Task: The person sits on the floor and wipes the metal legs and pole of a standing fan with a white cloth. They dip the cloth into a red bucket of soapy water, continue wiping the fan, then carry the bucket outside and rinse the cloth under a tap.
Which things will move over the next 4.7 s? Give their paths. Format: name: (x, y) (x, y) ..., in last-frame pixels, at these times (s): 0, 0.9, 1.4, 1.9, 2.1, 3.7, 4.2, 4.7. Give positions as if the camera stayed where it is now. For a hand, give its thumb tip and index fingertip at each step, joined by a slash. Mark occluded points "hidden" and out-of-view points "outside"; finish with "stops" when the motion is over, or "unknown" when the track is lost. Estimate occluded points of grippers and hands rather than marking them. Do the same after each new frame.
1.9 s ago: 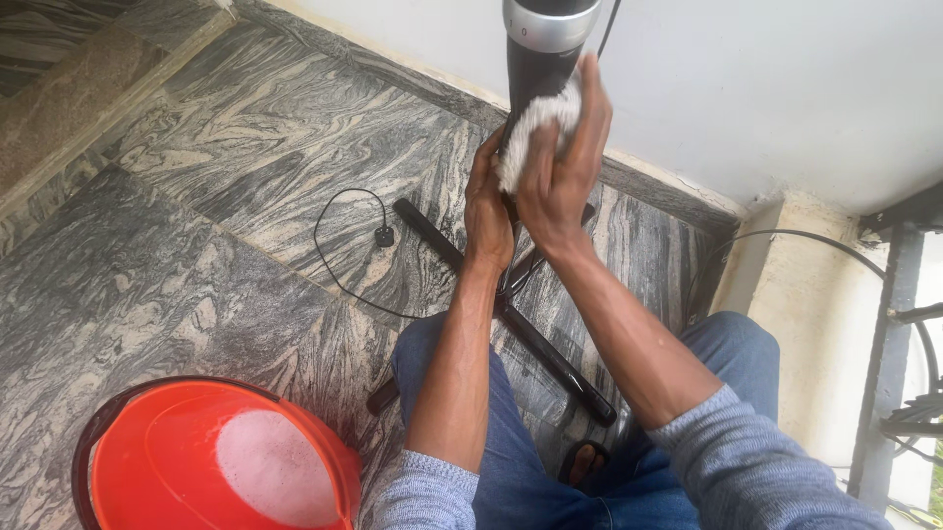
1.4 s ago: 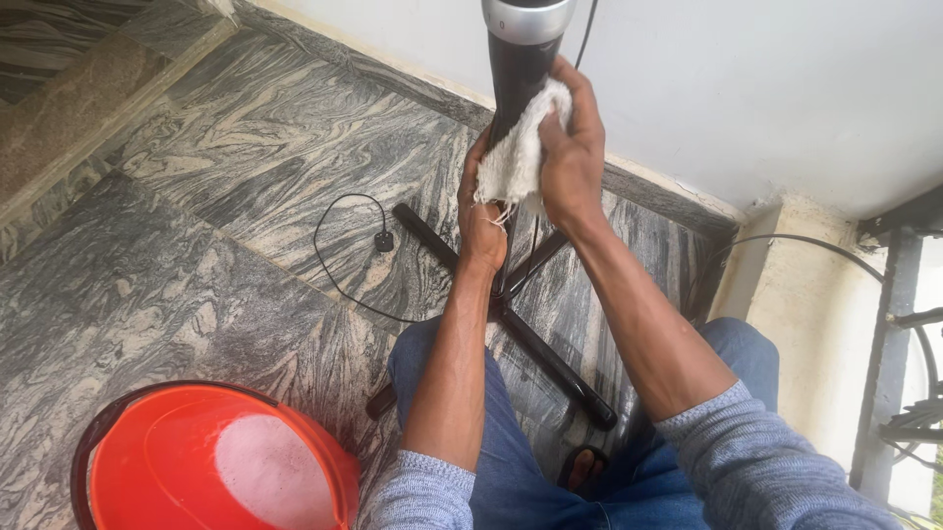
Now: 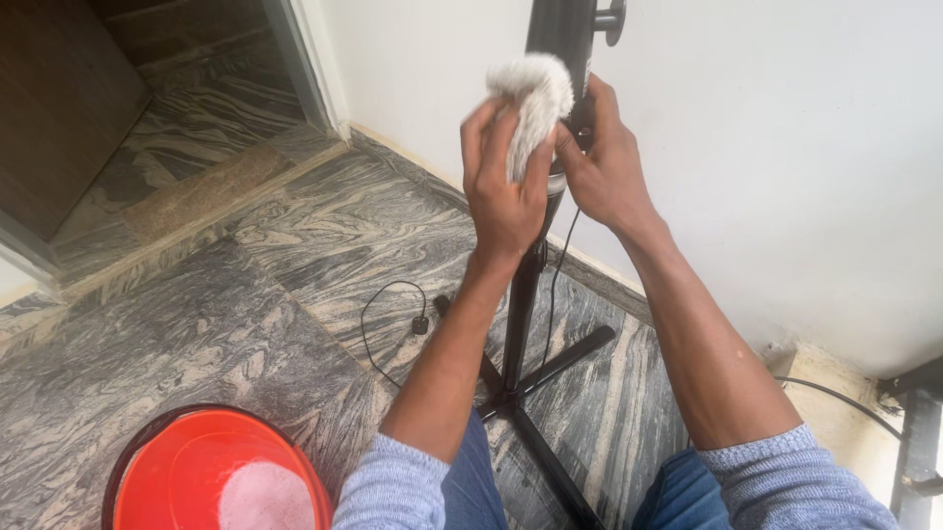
white cloth: (533, 100) hidden hidden (506, 49) (499, 99) (575, 134) (566, 104) (584, 109)
right hand: (551, 121)/(574, 75) (572, 114)/(570, 90) (522, 147)/(581, 76) (516, 149)/(575, 80) (518, 148)/(571, 81) (559, 152)/(586, 110) (581, 125)/(580, 97) unknown

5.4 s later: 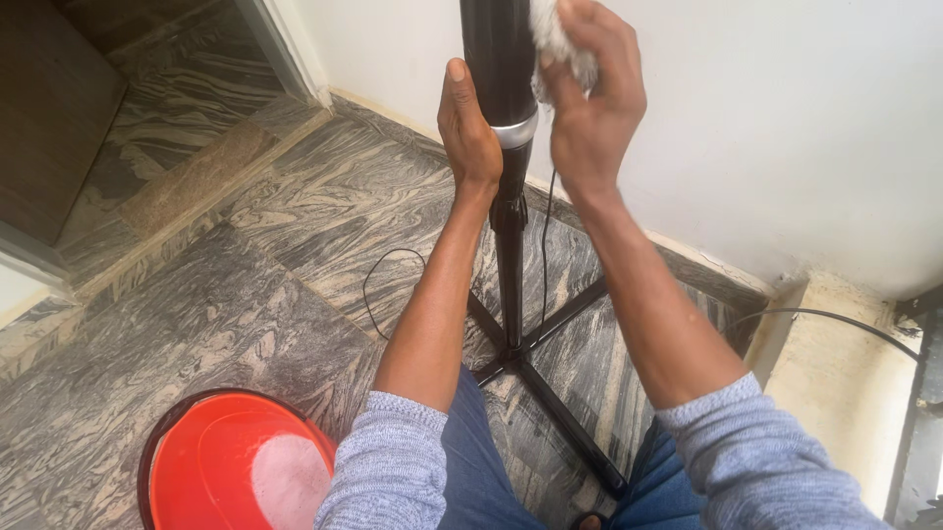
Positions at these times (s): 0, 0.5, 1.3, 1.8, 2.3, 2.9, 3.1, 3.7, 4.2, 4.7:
white cloth: (560, 47) (564, 38) (553, 130) (554, 126) (551, 159) (536, 151) (507, 207) (534, 215) (534, 201) (530, 236)
left hand: (450, 71)/(482, 49) (449, 73)/(472, 46) (452, 78)/(490, 65) (460, 133)/(517, 152) (470, 159)/(514, 171) (481, 215)/(522, 228) (488, 221)/(517, 222) (481, 220)/(521, 232) (481, 219)/(521, 236) (481, 220)/(517, 225)
right hand: (543, 58)/(550, 24) (551, 31)/(559, 18) (557, 152)/(560, 144) (556, 145)/(563, 121) (555, 169)/(565, 137) (534, 178)/(541, 148) (513, 229)/(498, 205) (540, 215)/(545, 181) (542, 203)/(533, 167) (536, 247)/(532, 225)

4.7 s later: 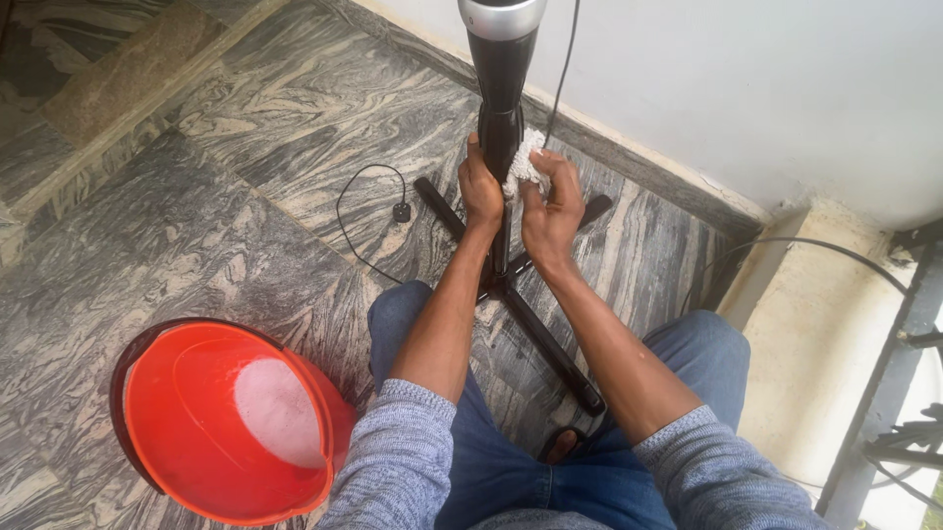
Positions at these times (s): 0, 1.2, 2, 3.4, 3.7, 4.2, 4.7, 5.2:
white cloth: (526, 162) (520, 248) (485, 179) (505, 261) (502, 263) (490, 190) (501, 241) (494, 195)
left hand: (468, 140)/(509, 147) (492, 247)/(490, 238) (515, 191)/(481, 184) (475, 238)/(477, 237) (483, 253)/(488, 254) (510, 204)/(470, 187) (521, 248)/(481, 250) (507, 210)/(475, 184)
right hand: (532, 175)/(530, 148) (543, 241)/(540, 232) (471, 112)/(492, 56) (480, 111)/(491, 72) (478, 113)/(491, 75) (478, 114)/(490, 73) (478, 114)/(488, 80) (477, 118)/(492, 68)

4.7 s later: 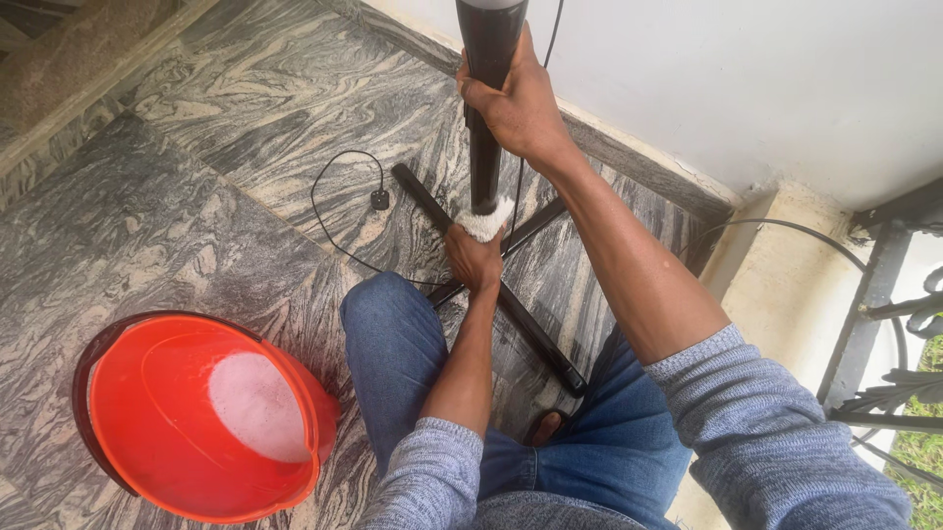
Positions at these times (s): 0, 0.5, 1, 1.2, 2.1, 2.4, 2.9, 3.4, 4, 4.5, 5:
white cloth: (485, 221) (479, 173) (501, 31) (486, 30) outside outside outside outside outside (476, 98) (547, 33)
left hand: (505, 228)/(464, 231) (492, 187)/(459, 162) (538, 38)/outside (500, 41)/outside outside unknown
right hand: (465, 84)/(476, 48) (464, 88)/(479, 35) (485, 122)/(500, 70) (476, 116)/(497, 68) (480, 120)/(497, 65) (477, 117)/(498, 63) (478, 120)/(501, 68) (475, 119)/(499, 69) (476, 120)/(499, 66) (513, 142)/(522, 92) (538, 62)/(522, 31)

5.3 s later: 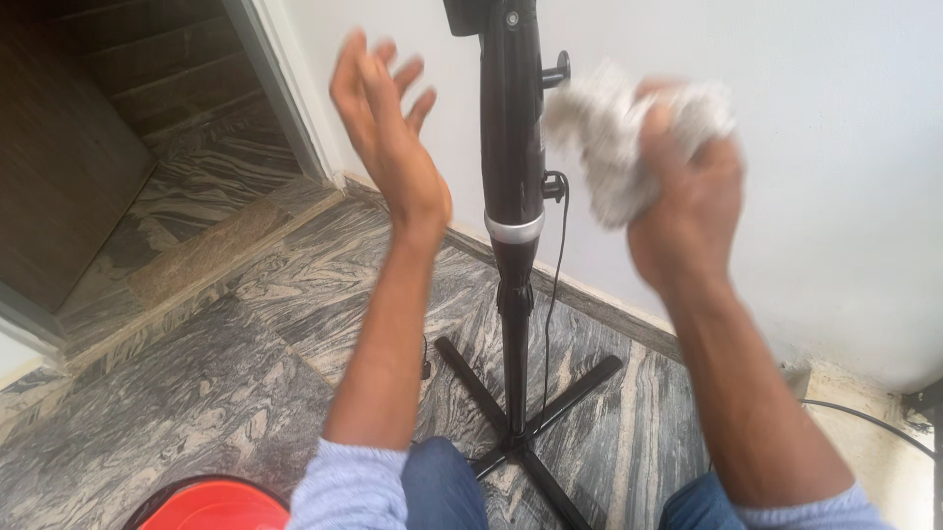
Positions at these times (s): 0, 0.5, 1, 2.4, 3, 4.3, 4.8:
white cloth: (626, 140) outside outside outside outside outside (401, 12)
left hand: (370, 81)/(362, 44) outside outside outside outside outside outside/(446, 33)
right hand: (647, 112)/(633, 103) outside outside outside outside outside outside

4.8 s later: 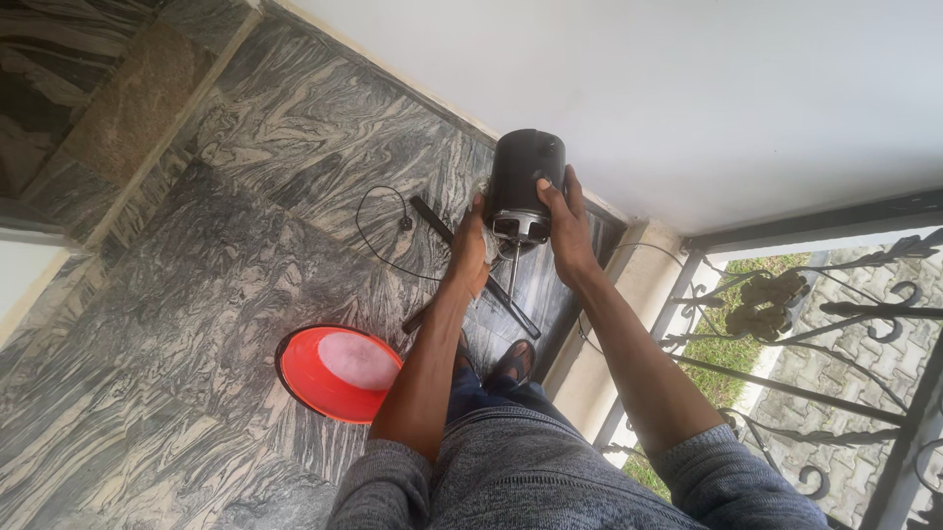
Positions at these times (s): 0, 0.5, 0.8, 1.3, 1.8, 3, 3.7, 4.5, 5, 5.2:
white cloth: (479, 199) (527, 178) (500, 141) (525, 190) (586, 216) (560, 139) (577, 181) (550, 145) (576, 170) (570, 190)
left hand: (475, 200)/(498, 193) (551, 192)/(541, 148) (493, 134)/(500, 134) (543, 193)/(519, 150) (604, 237)/(573, 196) (553, 196)/(498, 144) (554, 198)/(502, 142) (547, 206)/(500, 146) (531, 174)/(499, 141) (527, 173)/(505, 144)
right hand: (545, 182)/(568, 167) (554, 187)/(567, 164) (550, 185)/(578, 167) (563, 188)/(568, 170) (630, 226)/(610, 196) (556, 116)/(562, 121) (577, 179)/(563, 172) (576, 141)/(542, 122) (565, 199)/(577, 163) (563, 221)/(567, 185)

